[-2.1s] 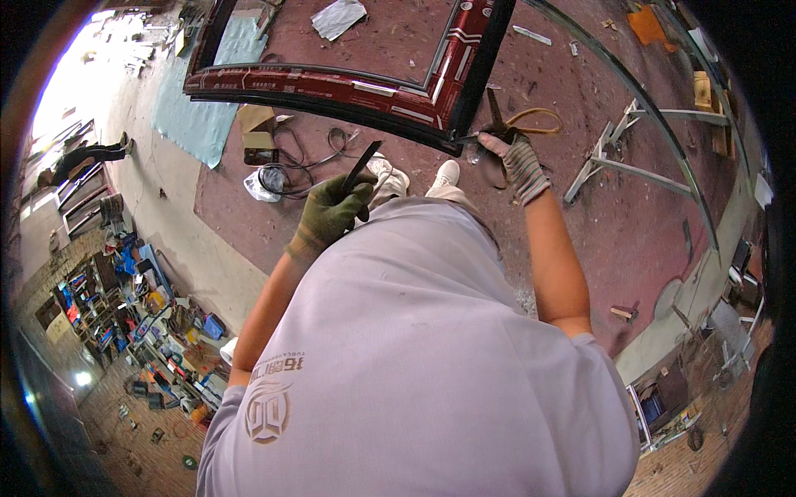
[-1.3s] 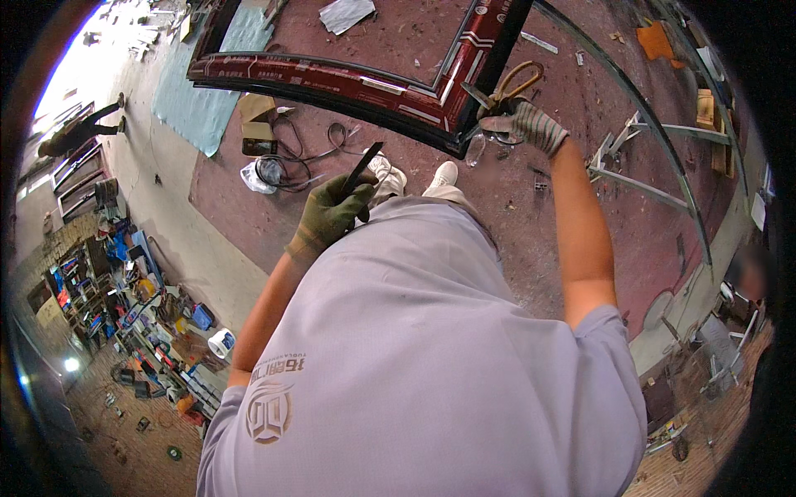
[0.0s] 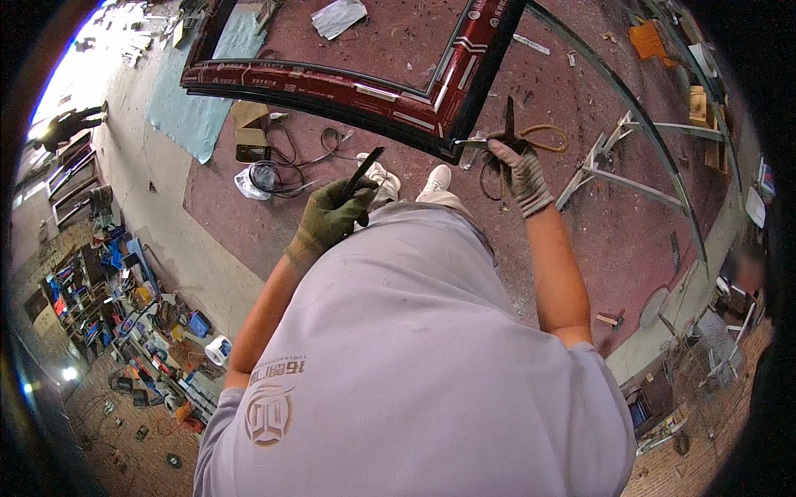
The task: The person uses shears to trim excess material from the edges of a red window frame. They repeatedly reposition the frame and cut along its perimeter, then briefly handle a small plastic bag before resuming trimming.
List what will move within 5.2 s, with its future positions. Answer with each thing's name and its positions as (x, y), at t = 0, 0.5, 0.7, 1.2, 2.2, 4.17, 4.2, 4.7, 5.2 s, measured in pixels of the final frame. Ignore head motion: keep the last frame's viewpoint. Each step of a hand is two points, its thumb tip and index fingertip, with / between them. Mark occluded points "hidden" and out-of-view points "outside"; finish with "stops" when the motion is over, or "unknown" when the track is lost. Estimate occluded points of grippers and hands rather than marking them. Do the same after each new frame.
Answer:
large shears with loop handles: (510, 142) (546, 149) (573, 152) (581, 192) (587, 251) (492, 146) stops
right hand: (492, 146)/(490, 141) (546, 139)/(535, 139) (582, 142)/(570, 143) (581, 261)/(587, 271) (582, 248)/(592, 259) (486, 152)/(497, 156) stops

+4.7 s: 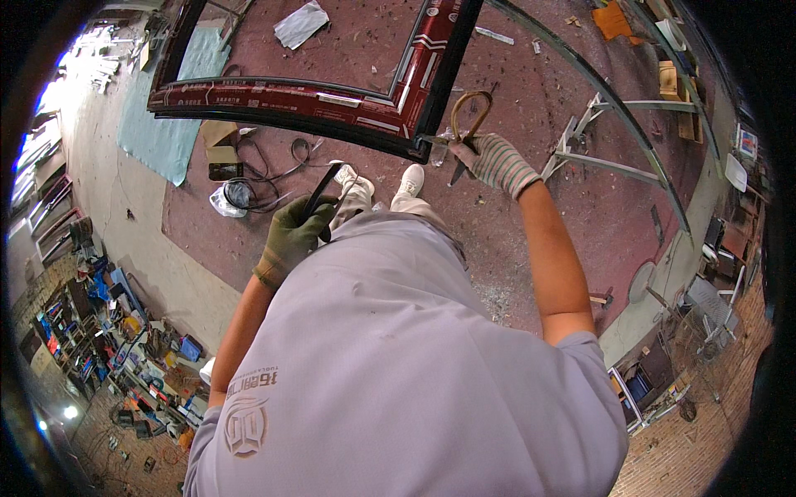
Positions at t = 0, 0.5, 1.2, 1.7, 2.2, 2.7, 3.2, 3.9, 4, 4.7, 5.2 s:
large shears with loop handles: (459, 143) (455, 144) (453, 149) (454, 153) (455, 144) (465, 153) (508, 147) (557, 143) (557, 134) (549, 121) (557, 141)
short black rubber strip: (321, 188) (323, 188) (322, 189) (322, 190) (324, 189) (322, 188) (324, 183) (358, 150) (353, 146) (279, 137) (292, 127)
left hand: (329, 211)/(334, 204) (330, 211)/(336, 205) (330, 210)/(336, 204) (330, 211)/(335, 206) (330, 211)/(337, 205) (330, 210)/(336, 205) (329, 205)/(335, 201) (364, 177)/(370, 168) (360, 171)/(365, 164) (276, 166)/(300, 158) (284, 160)/(288, 137)
right hand: (452, 149)/(462, 153) (449, 149)/(460, 149) (449, 153)/(461, 156) (451, 156)/(464, 156) (451, 148)/(464, 150) (455, 158)/(464, 160) (499, 141)/(495, 156) (547, 132)/(559, 141) (548, 126)/(549, 130) (550, 120)/(529, 117) (554, 138)/(539, 150)

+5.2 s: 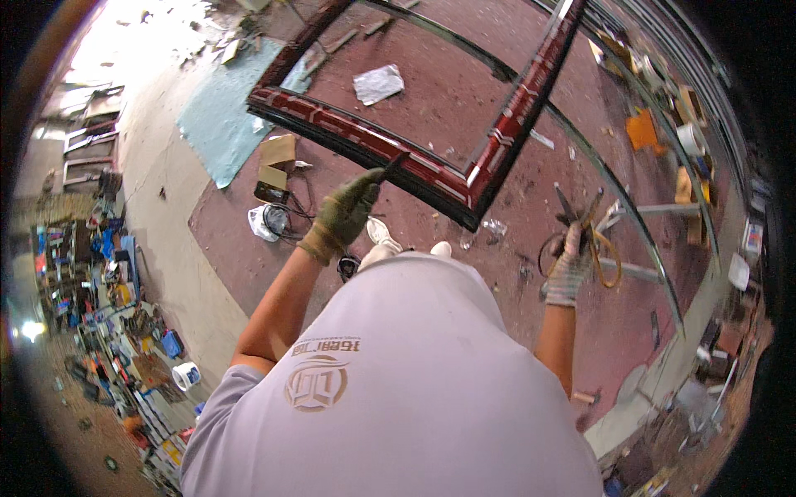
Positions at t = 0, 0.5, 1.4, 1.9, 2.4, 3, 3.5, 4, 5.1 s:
large shears with loop handles: (578, 229) (577, 249) (574, 251) (584, 223) (586, 224) (590, 225) (591, 225) (589, 232) (587, 251)
left hand: (374, 192)/(383, 176) (430, 204)/(427, 197) (454, 203)/(437, 182) (460, 205)/(459, 166) (467, 205)/(458, 162) (467, 206)/(457, 162) (460, 202)/(457, 160) (462, 202)/(457, 158) (448, 186)/(453, 168)
right hand: (576, 225)/(564, 235) (572, 245)/(562, 251) (571, 252)/(579, 242) (584, 220)/(582, 220) (583, 221)/(574, 222) (586, 222)/(584, 225) (584, 215)/(578, 224) (587, 228)/(581, 228) (566, 260)/(581, 247)

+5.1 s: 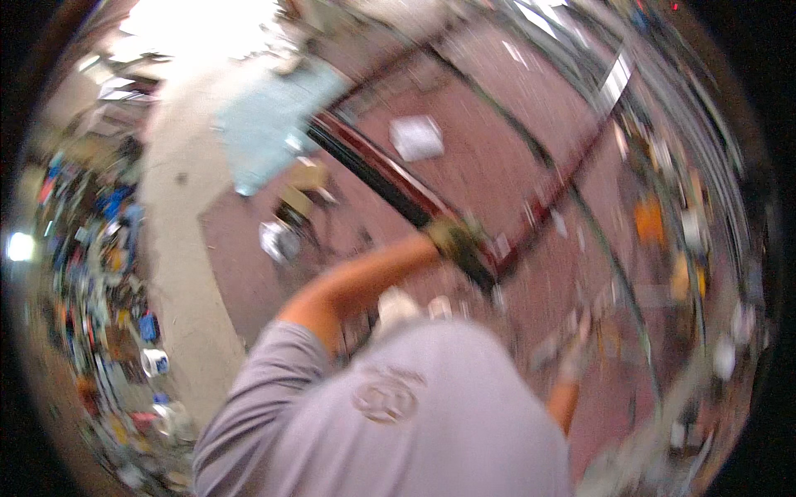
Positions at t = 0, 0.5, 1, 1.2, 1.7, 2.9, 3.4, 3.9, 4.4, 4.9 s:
large shears with loop handles: (585, 323) (585, 341) (580, 338) (577, 342) (557, 370) (436, 423) (425, 407) (444, 416) (459, 420) (500, 410)
left hand: (470, 245)/(478, 229) (472, 253)/(475, 224) (473, 261)/(475, 221) (465, 255)/(469, 215) (462, 255)/(466, 217) (459, 253)/(462, 214) (465, 257)/(462, 213) (458, 248)/(462, 208) (459, 248)/(462, 209) (444, 235)/(453, 205)
right hand: (565, 329)/(579, 318) (585, 335)/(575, 337) (582, 333)/(572, 334) (576, 339)/(565, 340) (557, 364)/(547, 369) (443, 415)/(442, 416) (429, 402)/(426, 401) (448, 410)/(446, 411) (465, 413)/(460, 416) (507, 400)/(500, 409)

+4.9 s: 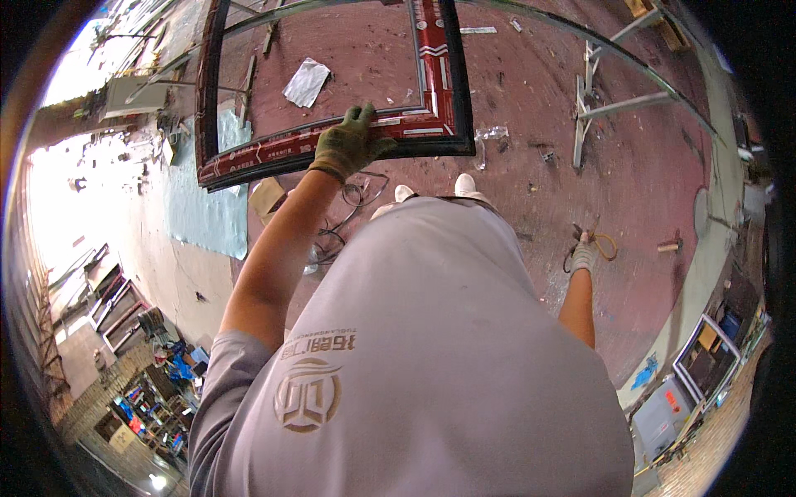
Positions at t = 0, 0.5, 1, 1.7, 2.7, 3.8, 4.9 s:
large shears with loop handles: (586, 241) (605, 216) (611, 214) (610, 232) (609, 183) (617, 209) (570, 196)
short black rubber strip: hidden hidden hidden (351, 159) (216, 202) (228, 178) hidden
left hand: (389, 144)/(371, 113) (389, 142)/(368, 111) (383, 140)/(369, 113) (348, 167)/(339, 161) (201, 191)/(200, 207) (215, 168)/(222, 164) (375, 207)/(391, 195)
right hand: (584, 228)/(586, 240) (597, 205)/(601, 217) (608, 203)/(604, 213) (606, 222)/(608, 230) (602, 166)/(595, 168) (614, 195)/(610, 207) (569, 192)/(558, 193)

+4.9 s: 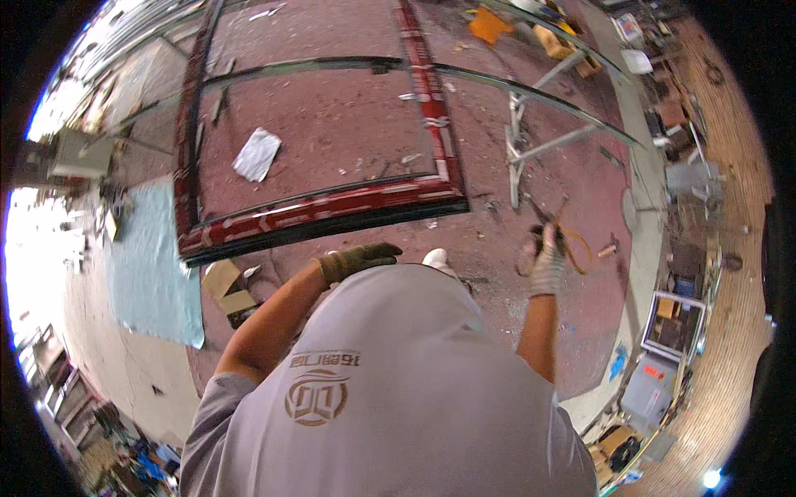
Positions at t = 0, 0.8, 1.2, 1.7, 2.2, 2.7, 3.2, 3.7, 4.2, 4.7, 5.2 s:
large shears with loop handles: (550, 229) (573, 208) (579, 194) (581, 189) (633, 246) (577, 308) (609, 222) (578, 181) (585, 189) (574, 217) (540, 257)
left hand: (383, 271)/(394, 257) (551, 220)/(552, 223) (567, 201)/(567, 205) (586, 189)/(587, 186) (530, 204)/(530, 199) (521, 214)/(514, 209) (594, 218)/(592, 206) (587, 180)/(585, 181) (565, 216)/(559, 208) (582, 221)/(579, 215) (547, 259)/(548, 255)
right hand: (552, 226)/(537, 229) (577, 221)/(566, 220) (578, 214)/(586, 205) (577, 195)/(578, 187) (636, 245)/(626, 250) (579, 301)/(567, 314) (608, 222)/(606, 226) (578, 195)/(579, 186) (599, 181)/(580, 206) (586, 206)/(570, 226) (563, 245)/(551, 246)

